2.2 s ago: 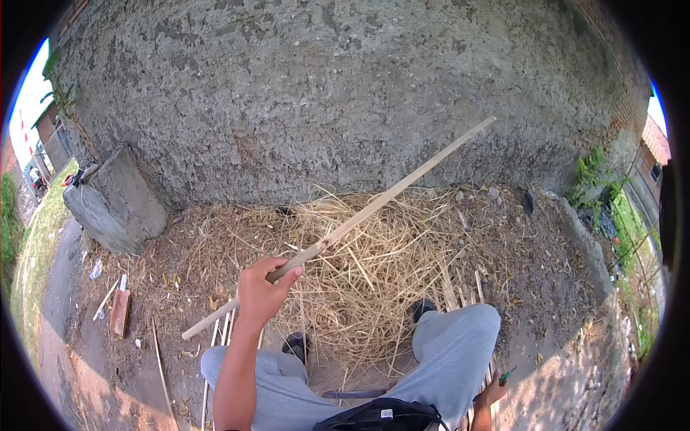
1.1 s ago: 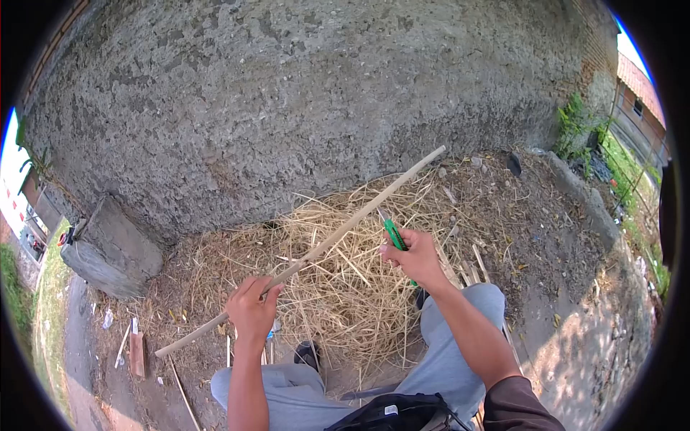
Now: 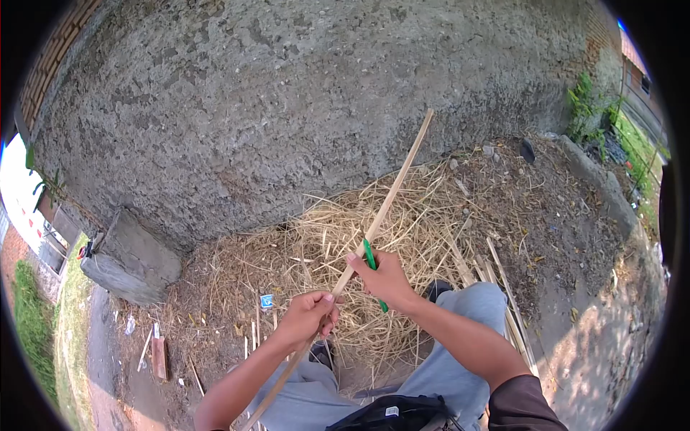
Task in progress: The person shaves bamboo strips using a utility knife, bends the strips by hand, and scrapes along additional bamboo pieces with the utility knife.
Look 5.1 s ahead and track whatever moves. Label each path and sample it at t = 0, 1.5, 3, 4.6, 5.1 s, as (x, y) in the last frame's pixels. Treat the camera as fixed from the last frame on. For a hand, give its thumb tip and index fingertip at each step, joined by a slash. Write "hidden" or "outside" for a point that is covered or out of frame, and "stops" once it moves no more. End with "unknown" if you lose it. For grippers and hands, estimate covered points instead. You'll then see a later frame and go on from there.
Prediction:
long bamboo strip: (343, 281) (323, 298) (314, 364) (241, 401) (247, 398)
green utility knife: (373, 266) (336, 303) (393, 239) (409, 233) (391, 245)
left hand: (331, 294)/(341, 304) (317, 307)/(326, 319) (295, 394)/(300, 402) (228, 428)/outside (233, 429)/(229, 421)
right hand: (353, 257)/(354, 269) (340, 308)/(333, 299) (387, 239)/(384, 232) (403, 234)/(404, 231) (380, 246)/(383, 234)

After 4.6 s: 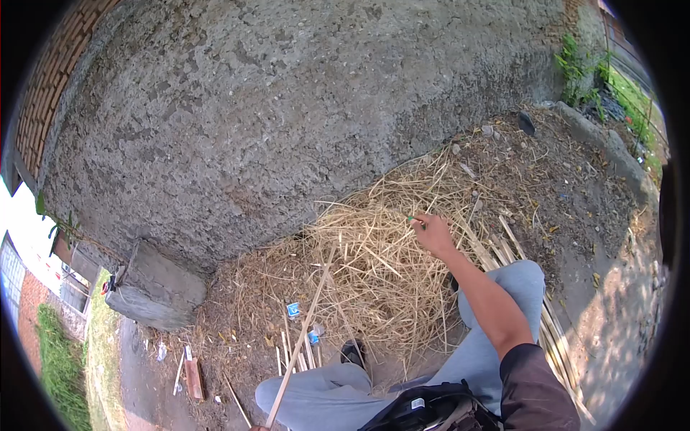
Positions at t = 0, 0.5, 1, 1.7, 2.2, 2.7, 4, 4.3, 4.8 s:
long bamboo strip: (276, 404) (281, 400) (279, 414) (275, 414) (244, 414) (265, 380) (366, 317) stops
green utility knife: (418, 222) (400, 235) (375, 234) (389, 204) (413, 196) (436, 185) (393, 266) (394, 267) (401, 256)
left hand: outside outside/(265, 425) outside outside outside (255, 403)/(264, 413) (363, 322)/(380, 329) (362, 322)/(377, 323) (369, 345)/(375, 334)
right hand: (412, 223)/(414, 221) (389, 238)/(391, 226) (357, 234)/(354, 229) (367, 212)/(365, 211) (387, 206)/(385, 206) (427, 184)/(433, 184) (373, 273)/(375, 276) (373, 271)/(374, 273) (380, 258)/(381, 260)

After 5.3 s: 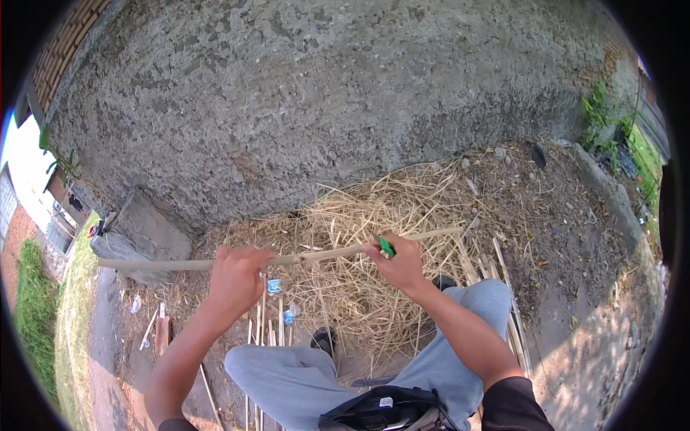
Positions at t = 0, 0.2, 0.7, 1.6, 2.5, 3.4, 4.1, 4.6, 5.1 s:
long bamboo strip: (298, 259) (302, 257) (385, 201) (363, 274) (339, 294) (360, 322) (350, 301) (346, 329) (308, 371)
green utility knife: (388, 249) (368, 268) (392, 230) (391, 251) (363, 290) (408, 236) (373, 296) (402, 253) (409, 240)
left hand: (261, 266)/(271, 258) (262, 240)/(278, 235) (361, 168)/(346, 117) (328, 314)/(331, 303) (333, 294)/(344, 300) (353, 325)/(356, 338) (341, 308)/(346, 319) (339, 334)/(342, 344) (297, 380)/(299, 392)
right hand: (370, 250)/(378, 245) (342, 279)/(346, 253) (365, 224)/(365, 225) (372, 239)/(367, 246) (359, 295)/(359, 286) (395, 233)/(402, 235) (363, 300)/(370, 296) (393, 251)/(400, 251) (404, 239)/(409, 239)

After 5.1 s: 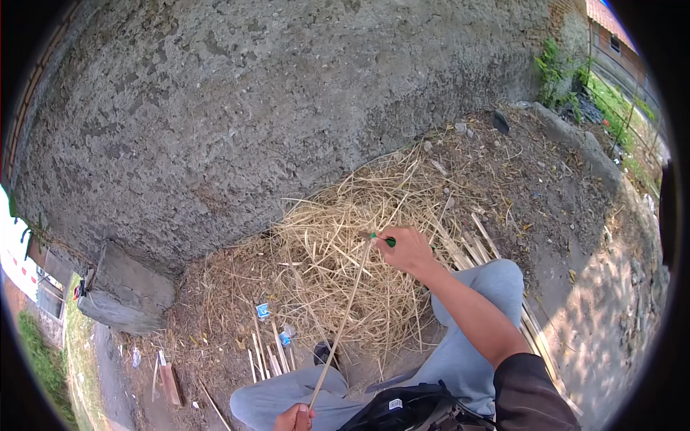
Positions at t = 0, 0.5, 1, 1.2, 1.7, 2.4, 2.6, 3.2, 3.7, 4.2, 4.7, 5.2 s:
long bamboo strip: (315, 395) (294, 384) (331, 300) (338, 308) (327, 316) (327, 319) (325, 316) (342, 332) (321, 382) (295, 399) (261, 340) (261, 325)
green utility knife: (385, 239) (366, 279) (354, 295) (355, 299) (349, 308) (339, 310) (337, 305) (370, 249) (384, 234) (382, 240) (380, 248) (383, 238)
left hand: (305, 408)/(312, 418) (295, 398)/(300, 403) (323, 299)/(334, 304) (331, 309)/(342, 316) (324, 317)/(331, 322) (327, 320)/(332, 324) (326, 316)/(328, 324) (340, 339)/(343, 347) (315, 390)/(319, 402) (288, 413)/(297, 423) (256, 370)/(250, 370) (240, 367)/(241, 371)
right hand: (379, 239)/(385, 238) (356, 280)/(362, 277) (342, 301)/(348, 294) (344, 305)/(349, 298) (342, 312)/(345, 306) (343, 316)/(341, 309) (339, 312)/(339, 304) (360, 249)/(366, 245) (378, 235)/(382, 235) (399, 273)/(403, 268) (368, 249)/(372, 243) (371, 234)/(372, 231)

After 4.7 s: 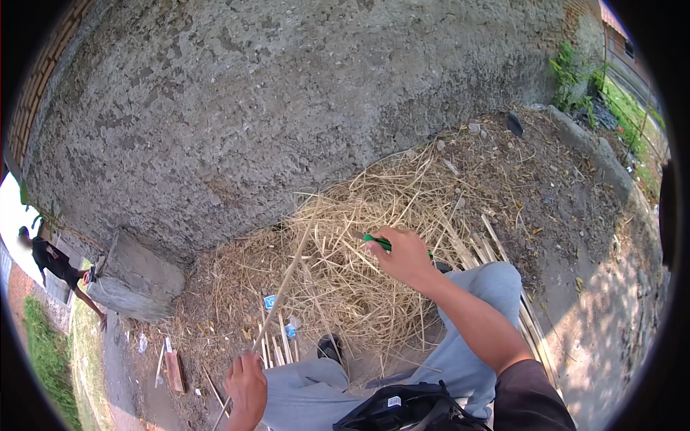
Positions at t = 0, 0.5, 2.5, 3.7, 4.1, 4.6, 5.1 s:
long bamboo strip: (264, 329) (265, 314) hidden (336, 265) (328, 259) (323, 260) (355, 220)
green utility knife: (384, 245) (386, 234) hidden (428, 226) (418, 225) (414, 226) (462, 204)
left hand: (257, 358)/(252, 358) (242, 353)/(243, 358) unknown
right hand: (372, 245)/(376, 239) (374, 230)/(376, 227) unknown

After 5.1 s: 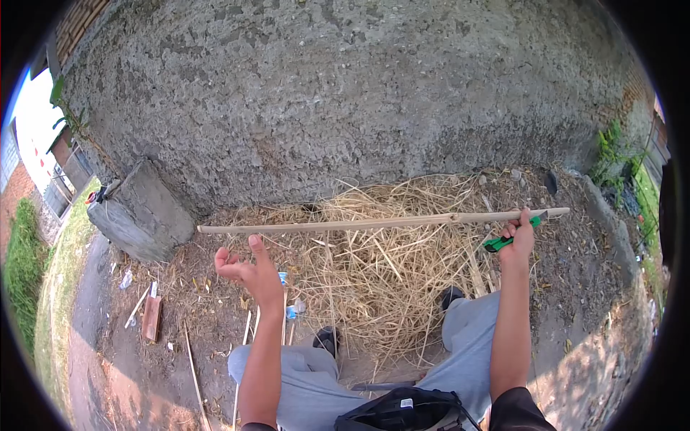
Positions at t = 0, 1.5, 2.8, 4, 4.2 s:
long bamboo strip: (415, 221) (421, 245) (457, 201) (435, 186) (447, 207)
green utility knife: (513, 235) (515, 239) (507, 224) (433, 273) (451, 248)
left hand: (260, 240)/(232, 242) (223, 240)/(233, 238) (375, 280)/(366, 279) (388, 297)/(395, 313) (389, 319)/(394, 334)
right hand: (528, 208)/(518, 211) (530, 213)/(523, 223) (511, 230)/(510, 215) (427, 277)/(434, 267) (446, 254)/(453, 246)

